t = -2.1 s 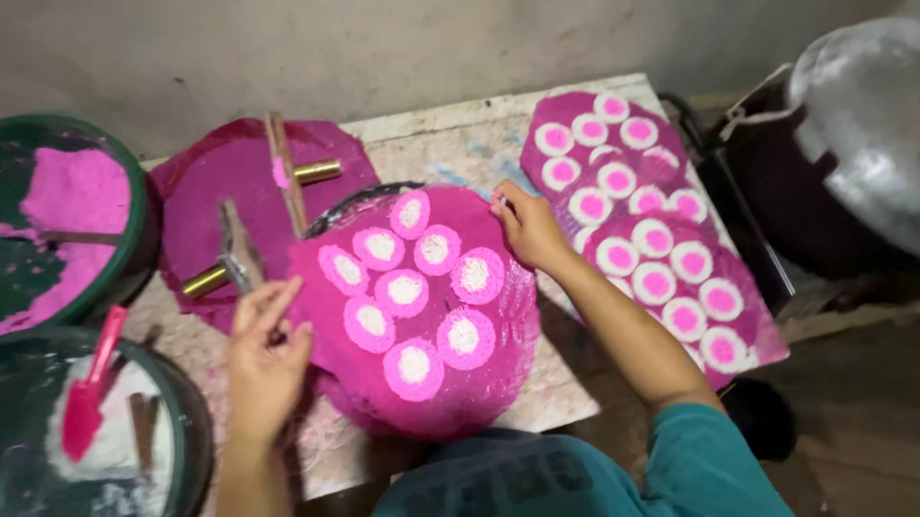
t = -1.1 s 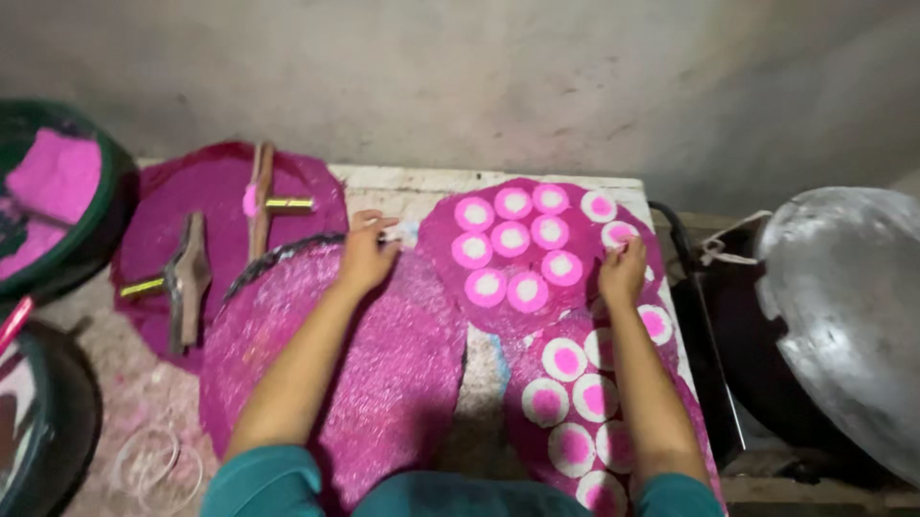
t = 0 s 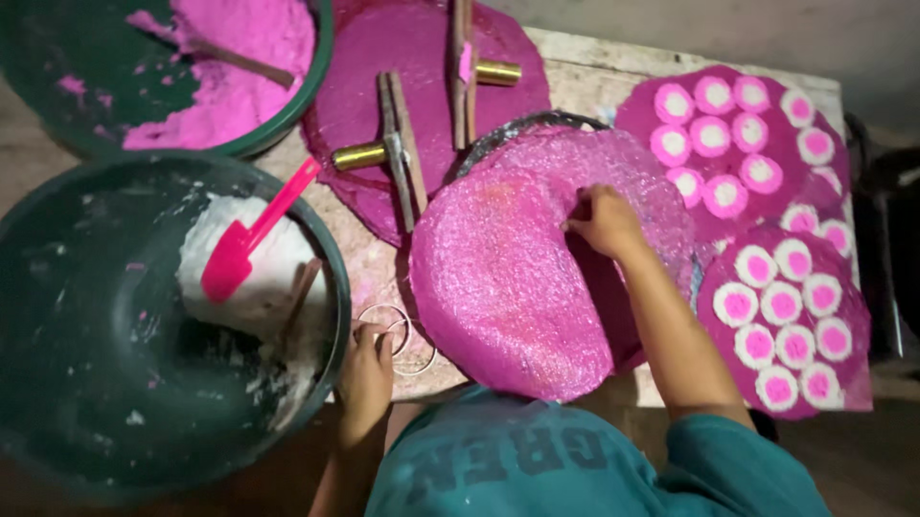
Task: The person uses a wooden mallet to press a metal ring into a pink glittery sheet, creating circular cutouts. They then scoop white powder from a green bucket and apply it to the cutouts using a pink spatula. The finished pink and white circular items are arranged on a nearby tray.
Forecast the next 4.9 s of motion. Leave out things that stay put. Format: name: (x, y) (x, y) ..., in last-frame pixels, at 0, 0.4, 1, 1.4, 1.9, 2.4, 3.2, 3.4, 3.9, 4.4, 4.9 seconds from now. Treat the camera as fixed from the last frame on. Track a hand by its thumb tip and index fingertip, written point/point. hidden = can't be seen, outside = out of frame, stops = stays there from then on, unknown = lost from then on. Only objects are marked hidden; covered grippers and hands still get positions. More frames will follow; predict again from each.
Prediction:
round glittery pink sheet: (510, 280) (593, 222) (588, 219) (581, 239) stops
wooden pink-dough press with brass nozzle: (466, 70) (466, 70) (466, 70) (466, 70) (464, 23) (530, 312) (485, 314) (248, 332) (83, 321) (135, 272) (200, 429)
thin metal ring: (381, 330) (381, 330) (381, 330) (381, 330) (492, 266) (497, 256) (505, 242) stops
small lump of pink dough: (464, 63) (464, 63) (464, 63) (464, 63) (478, 18) (574, 282) (589, 339) (497, 237) hidden hidden hidden
left hand: (392, 337)/(381, 329) (389, 340)/(396, 319) (406, 328)/(399, 292) (399, 318)/(401, 309) (470, 301)/(478, 292) (560, 308)/(568, 244) (504, 329)/(488, 300) (313, 337)/(300, 313) (138, 320)/(135, 291) (206, 281)/(220, 275) (211, 427)/(263, 369)
right hand: (566, 224)/(586, 195) (687, 178)/(692, 168) (581, 313)/(573, 293) (508, 192)/(511, 171) (458, 69)/(492, 36) (599, 393)/(608, 266) (593, 362)/(575, 346) (545, 242)/(495, 234) (219, 55)/(171, 39) (219, 291)/(234, 230) (227, 435)/(286, 383)

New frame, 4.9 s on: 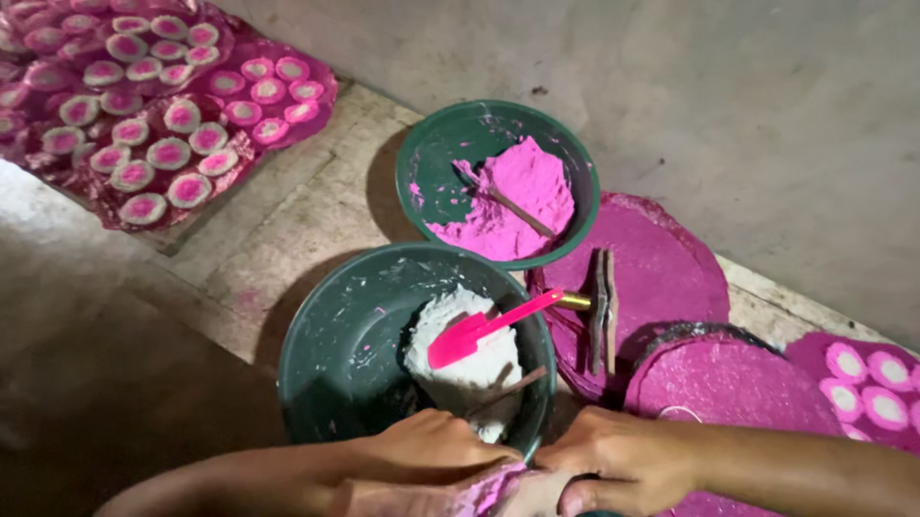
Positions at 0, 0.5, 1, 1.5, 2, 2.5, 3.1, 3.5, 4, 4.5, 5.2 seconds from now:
wooden pink-dough press with brass nozzle: (482, 494) (394, 374) (399, 177) (423, 183) (406, 176) (409, 171) (390, 187) (456, 290) (422, 292) (423, 279) (449, 345)
wooden stick for pink dough: (517, 211) (517, 211) (504, 192) (501, 212) (503, 221) (469, 235) (559, 233) (607, 247) (504, 291) (509, 327) (554, 343)
left hand: (491, 497)/(519, 467) (389, 406)/(431, 384) (427, 209)/(429, 218) (446, 203)/(425, 187) (427, 202)/(428, 210) (427, 199)/(425, 197) (408, 213)/(390, 195) (467, 313)/(465, 263) (437, 314)/(424, 283) (450, 307)/(429, 268) (470, 371)/(462, 324)
right hand: (569, 515)/(575, 492) (585, 342)/(573, 322) (513, 207)/(515, 198) (534, 222)/(534, 215) (525, 224)/(528, 226) (480, 250)/(481, 250) (580, 246)/(561, 238) (560, 286)/(542, 269) (547, 336)/(527, 298) (524, 347)/(510, 313) (492, 381)/(490, 359)

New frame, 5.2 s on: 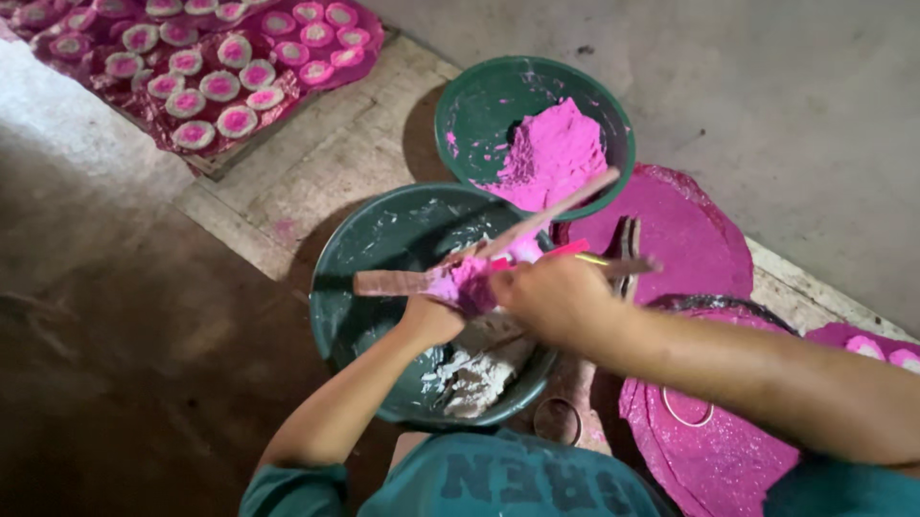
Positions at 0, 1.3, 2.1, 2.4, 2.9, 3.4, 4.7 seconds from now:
wooden pink-dough press with brass nozzle: (474, 269) (434, 249) (432, 208) (414, 202) (426, 199) (323, 196) (453, 247)
wooden stick for pink dough: (582, 273) (672, 289) (497, 192) (487, 305) (496, 285) (573, 117) (592, 171)
left hand: (490, 301)/(488, 255) (447, 270)/(449, 228) (449, 230)/(440, 201) (429, 225)/(416, 189) (460, 208)/(384, 157) (362, 231)/(359, 225) (452, 303)/(460, 295)
right hand: (514, 305)/(514, 286) (586, 310)/(569, 285) (529, 251)/(505, 200) (507, 326)/(495, 299) (511, 303)/(495, 280) (566, 145)/(589, 113) (549, 190)/(552, 126)

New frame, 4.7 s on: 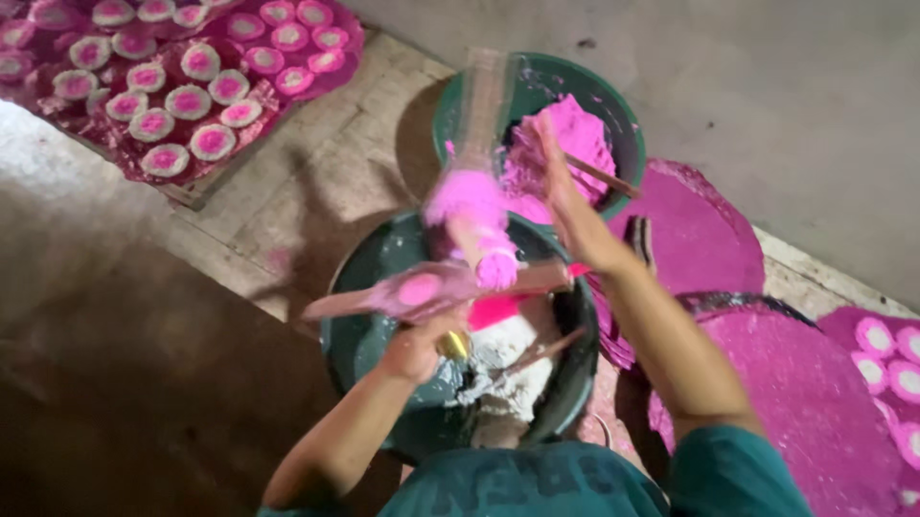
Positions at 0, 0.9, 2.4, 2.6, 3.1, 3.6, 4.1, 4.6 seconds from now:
wooden pink-dough press with brass nozzle: (453, 258) outside (771, 486) (829, 478) (782, 412) (791, 408) (778, 419) outside
left hand: (457, 317)/(465, 307) outside (727, 339)/(782, 339) (766, 344)/(822, 345) (690, 302)/(711, 316) (698, 305)/(722, 315) (696, 313)/(717, 325) (715, 463)/(742, 381)
right hand: (553, 198)/(549, 127) outside outside outside (838, 462)/(813, 510) (836, 451)/(818, 474) (821, 464)/(813, 510) outside

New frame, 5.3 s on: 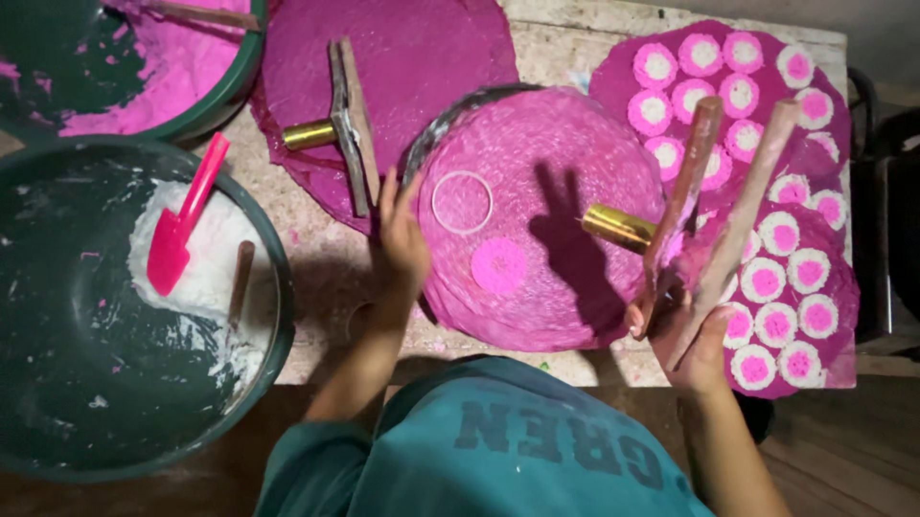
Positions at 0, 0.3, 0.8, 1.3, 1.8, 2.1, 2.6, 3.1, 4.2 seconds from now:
wooden pink-dough press with brass nozzle: (693, 237) (666, 238) (559, 230) (465, 227) (484, 220) (461, 226) (570, 205) (673, 230) (531, 484)
thin metal ring: (461, 203) (465, 237) (460, 252) (460, 252) (460, 252) (460, 252) (459, 248) (469, 245) (469, 165)
left hand: (417, 215)/(425, 176) (472, 264)/(466, 260) (440, 185)/(456, 157) (311, 169)/(360, 182) (345, 154)/(385, 174) (316, 156)/(360, 179) (467, 229)/(442, 183) (476, 281)/(461, 207) (458, 441)/(463, 416)
right hand: (741, 312)/(653, 267) (716, 304)/(629, 269) (621, 270)/(577, 292) (509, 239)/(528, 267) (520, 233)/(534, 238) (499, 243)/(502, 241) (620, 231)/(614, 260) (707, 285)/(646, 285) outside/(622, 502)

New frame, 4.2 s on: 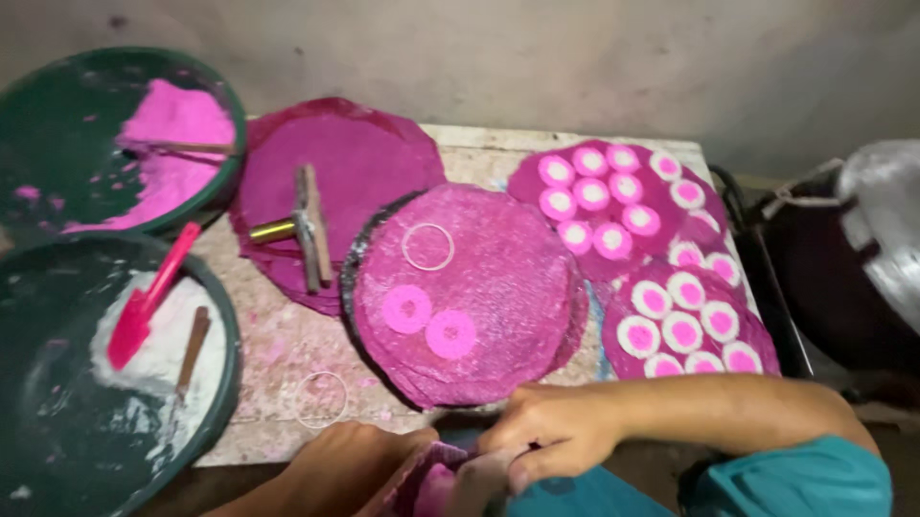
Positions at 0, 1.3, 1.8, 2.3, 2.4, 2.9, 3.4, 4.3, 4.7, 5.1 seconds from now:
wooden pink-dough press with brass nozzle: (453, 485) outside outside outside outside (35, 281) (28, 329) outside outside outside
wooden stick for pink dough: hidden (91, 141) (81, 206) (62, 200) (50, 184) outside outside outside (2, 287) (35, 347)
left hand: (394, 468)/(401, 448) (27, 207)/(22, 203) (9, 195)/outside outside outside (67, 307)/(59, 284) (80, 361)/(33, 319) outside outside outside
right hand: (518, 494)/(521, 474) (168, 155)/(157, 144) (157, 214)/(143, 217) (149, 204)/(121, 204) (134, 190)/(122, 189) (29, 289)/(15, 276) (53, 338)/(26, 325) (42, 347)/(18, 335) (114, 285)/(85, 261) (135, 342)/(104, 323)

